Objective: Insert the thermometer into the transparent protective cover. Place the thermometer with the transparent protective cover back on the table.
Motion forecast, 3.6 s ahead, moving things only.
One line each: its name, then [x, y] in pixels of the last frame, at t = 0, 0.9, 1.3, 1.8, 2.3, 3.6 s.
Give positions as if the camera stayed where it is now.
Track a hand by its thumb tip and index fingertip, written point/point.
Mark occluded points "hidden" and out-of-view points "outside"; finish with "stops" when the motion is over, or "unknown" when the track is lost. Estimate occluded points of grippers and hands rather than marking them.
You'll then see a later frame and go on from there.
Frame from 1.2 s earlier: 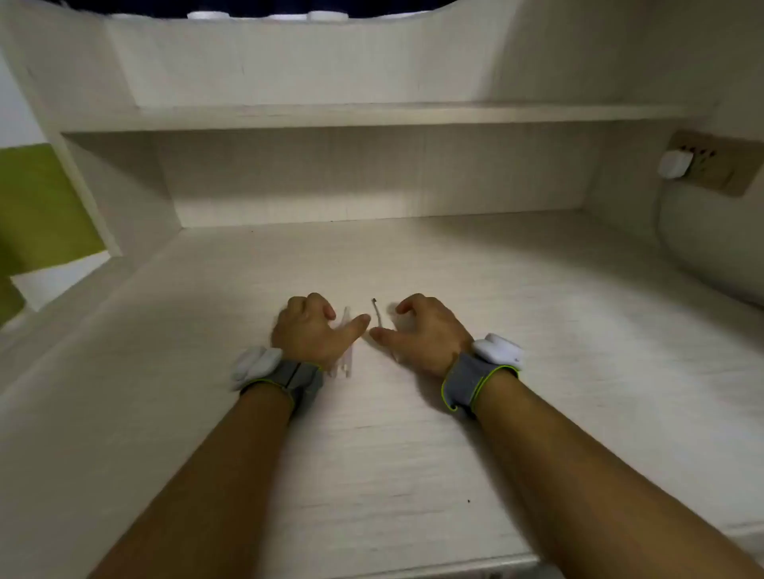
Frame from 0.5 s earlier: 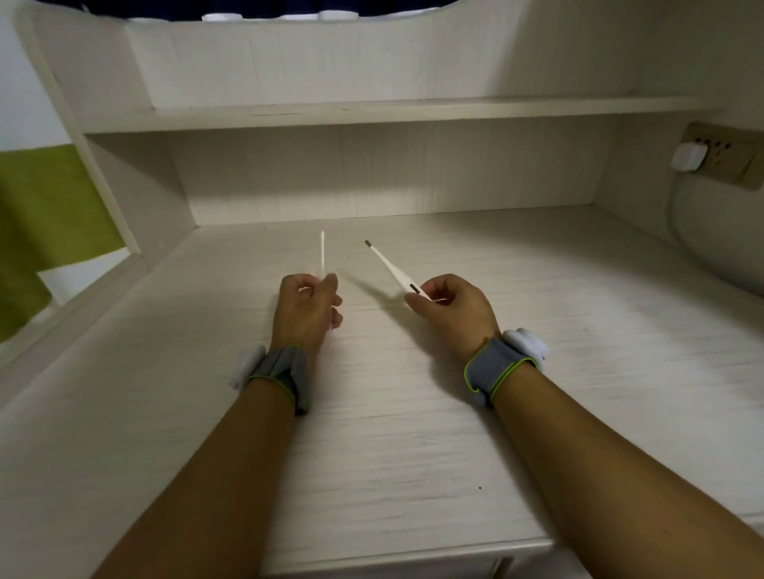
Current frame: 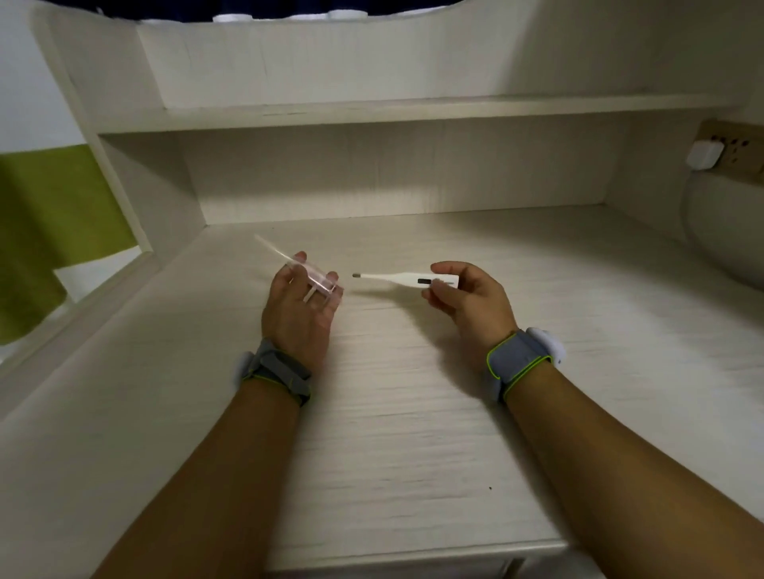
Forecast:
white digital thermometer: [407, 279] [404, 285] [383, 289] [384, 287] [382, 293] [388, 325]
transparent protective cover: [298, 265] [345, 285] [351, 287] [362, 291] [363, 297] [371, 326]
left hand: [303, 268]/[310, 255] [353, 282]/[345, 274] [364, 288]/[360, 278] [360, 280]/[359, 286] [360, 292]/[351, 294] [369, 324]/[368, 315]
right hand: [432, 286]/[432, 270] [434, 287]/[431, 274] [429, 291]/[413, 276] [431, 281]/[417, 269] [426, 285]/[403, 271] [409, 324]/[414, 314]

